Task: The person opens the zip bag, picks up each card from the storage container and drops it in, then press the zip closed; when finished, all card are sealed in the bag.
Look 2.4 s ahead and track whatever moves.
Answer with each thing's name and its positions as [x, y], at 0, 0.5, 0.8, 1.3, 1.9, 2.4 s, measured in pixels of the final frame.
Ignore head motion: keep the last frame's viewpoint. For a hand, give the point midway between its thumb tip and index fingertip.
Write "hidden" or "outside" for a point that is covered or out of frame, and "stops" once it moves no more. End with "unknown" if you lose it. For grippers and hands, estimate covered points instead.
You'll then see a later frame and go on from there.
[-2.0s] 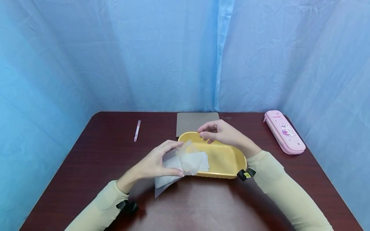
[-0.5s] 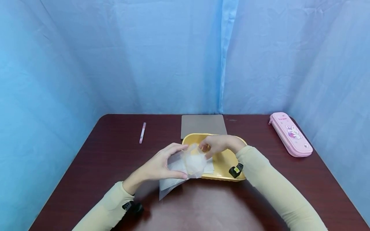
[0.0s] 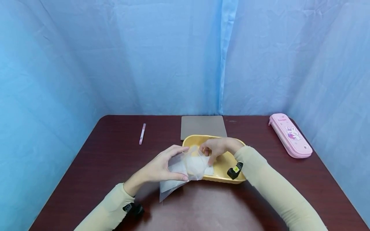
white card: [201, 166] [201, 166] [200, 165] [199, 163] [197, 160] [204, 154]
right hand: [209, 159] [210, 159] [211, 160] [210, 158] [207, 153] [212, 145]

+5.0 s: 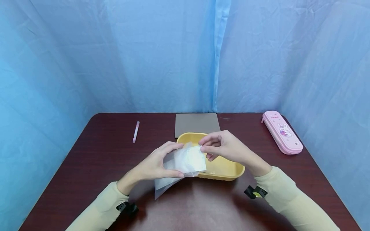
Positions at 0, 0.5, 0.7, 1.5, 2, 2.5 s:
white card: [190, 160] [186, 161] [183, 162] hidden hidden hidden
right hand: [203, 149] [199, 149] [198, 149] [203, 137] [201, 135] [196, 140]

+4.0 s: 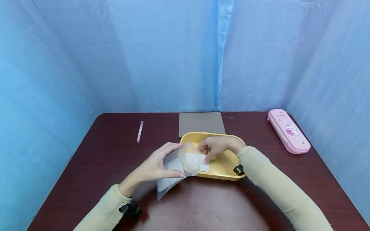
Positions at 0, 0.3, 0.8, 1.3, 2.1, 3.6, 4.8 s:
white card: [197, 162] [197, 162] [197, 162] [196, 163] [196, 160] [204, 145] [210, 149]
right hand: [205, 157] [206, 159] [206, 159] [202, 160] [202, 158] [220, 141] [228, 143]

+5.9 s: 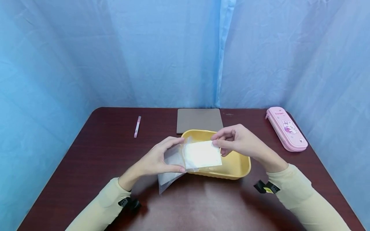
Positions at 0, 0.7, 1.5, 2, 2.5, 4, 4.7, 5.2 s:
clear plastic zip bag: [177, 164] [180, 164] [180, 164] [182, 155] [188, 142] [191, 149] [193, 148] [199, 160]
white card: [202, 155] [188, 158] [176, 167] hidden hidden hidden hidden hidden
left hand: [188, 155] [190, 156] [191, 155] [189, 142] [191, 127] [196, 135] [195, 131] [188, 138]
right hand: [215, 144] [203, 146] [200, 150] [209, 136] [206, 142] [208, 137] [212, 134] [218, 139]

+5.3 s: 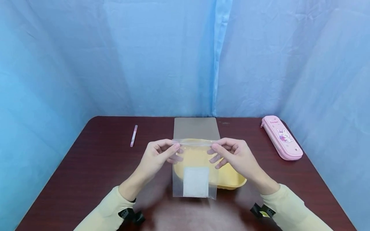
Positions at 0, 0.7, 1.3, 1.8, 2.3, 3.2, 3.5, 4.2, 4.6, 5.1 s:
clear plastic zip bag: [195, 169] [194, 165] [193, 163] [190, 162] [197, 166] [197, 170] [199, 172] stops
left hand: [184, 146] [181, 144] [185, 144] [183, 142] [188, 149] [192, 154] [195, 157] [198, 158] stops
right hand: [215, 147] [214, 148] [214, 148] [209, 147] [211, 149] [206, 154] [205, 157] [204, 158] stops

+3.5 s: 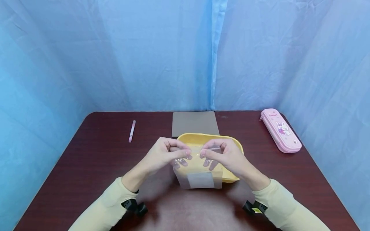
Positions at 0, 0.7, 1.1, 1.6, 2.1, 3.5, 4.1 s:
clear plastic zip bag: [198, 167] [197, 169] [198, 168] [197, 168] [194, 169] [183, 169] [146, 164]
left hand: [194, 153] [197, 153] [197, 154] [197, 156] [190, 157] [167, 154] [134, 142]
right hand: [204, 153] [203, 153] [202, 154] [202, 155] [203, 158] [206, 156] [173, 146]

